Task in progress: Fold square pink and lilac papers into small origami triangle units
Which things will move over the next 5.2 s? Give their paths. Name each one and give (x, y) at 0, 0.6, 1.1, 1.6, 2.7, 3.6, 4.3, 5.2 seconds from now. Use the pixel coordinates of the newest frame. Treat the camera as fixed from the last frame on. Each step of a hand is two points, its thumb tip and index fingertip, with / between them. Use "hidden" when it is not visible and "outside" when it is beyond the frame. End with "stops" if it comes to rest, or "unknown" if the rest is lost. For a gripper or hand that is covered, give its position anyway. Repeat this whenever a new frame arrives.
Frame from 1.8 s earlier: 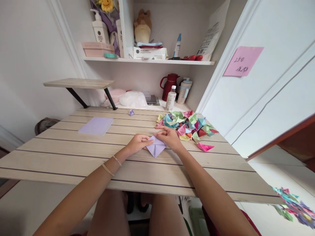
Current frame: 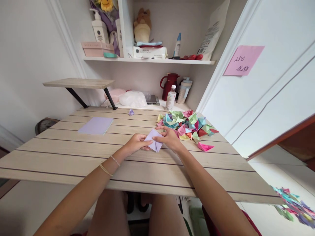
folded lilac origami paper: (154, 140) (156, 138) (158, 136) (157, 136) (152, 140) (150, 138) (151, 125) (151, 130)
left hand: (153, 142)/(154, 142) (152, 139)/(153, 142) (149, 136)/(148, 138) (149, 137)/(149, 138) (152, 140)/(152, 139) (149, 137)/(150, 135) (148, 135)/(148, 134) (146, 134)/(145, 136)
right hand: (155, 140)/(156, 130) (157, 137)/(159, 128) (158, 135)/(162, 126) (159, 135)/(163, 125) (155, 139)/(157, 127) (163, 125)/(158, 124) (157, 130)/(157, 132) (158, 133)/(158, 133)

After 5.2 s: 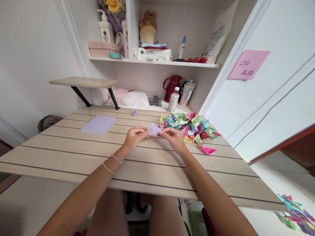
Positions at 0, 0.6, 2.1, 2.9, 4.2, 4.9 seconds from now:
folded lilac origami paper: (154, 130) (151, 139) (155, 131) (158, 132) (155, 132) (152, 137)
right hand: (161, 134)/(161, 134) (158, 138)/(155, 134) (162, 132)/(159, 127) (158, 137)/(163, 126) (162, 131)/(159, 135) (159, 135)/(154, 133)

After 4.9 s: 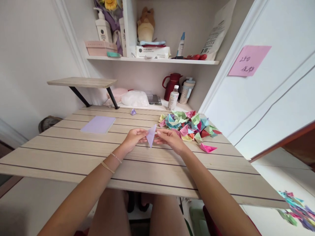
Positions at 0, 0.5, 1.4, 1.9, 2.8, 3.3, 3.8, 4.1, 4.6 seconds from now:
right hand: (158, 134)/(154, 132) (156, 136)/(152, 133) (157, 140)/(153, 134) (156, 140)/(150, 137) (152, 142)/(150, 138) (152, 140)/(152, 138) (155, 137)/(155, 129) (158, 140)/(154, 131) (159, 134)/(158, 136)

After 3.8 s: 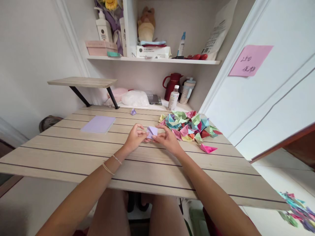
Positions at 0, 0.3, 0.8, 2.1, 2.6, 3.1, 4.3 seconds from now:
folded lilac origami paper: (152, 132) (153, 135) (154, 137) (155, 141) (152, 131) (150, 133) (153, 132)
left hand: (149, 133)/(146, 129) (148, 134)/(149, 133) (151, 136)/(150, 136) (153, 139)/(152, 139) (148, 131)/(147, 132) (152, 138)/(152, 134) (150, 134)/(150, 129)
right hand: (155, 138)/(155, 130) (158, 140)/(155, 132) (159, 134)/(158, 136) (155, 138)/(155, 138) (153, 140)/(154, 140) (157, 134)/(155, 134) (158, 135)/(157, 136)

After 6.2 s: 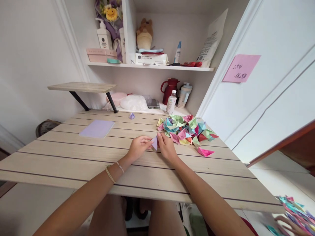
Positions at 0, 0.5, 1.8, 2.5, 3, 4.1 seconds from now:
right hand: (159, 135)/(158, 142) (158, 135)/(155, 140) (154, 145)/(150, 141) (154, 142)/(152, 140) (154, 143)/(152, 142) (153, 143)/(153, 143)

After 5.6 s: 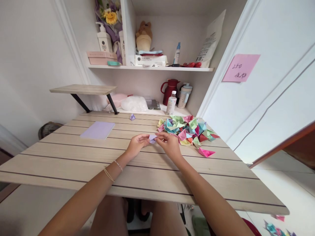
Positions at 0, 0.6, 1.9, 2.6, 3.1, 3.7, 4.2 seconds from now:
left hand: (150, 141)/(150, 137) (151, 141)/(152, 139) (153, 147)/(153, 140) (153, 147)/(153, 139) (148, 139)/(149, 135) stops
right hand: (157, 140)/(156, 135) (154, 143)/(152, 140) (155, 143)/(158, 141) (153, 144)/(151, 144) (156, 141)/(154, 136) (154, 143)/(153, 143) (156, 142)/(154, 138)

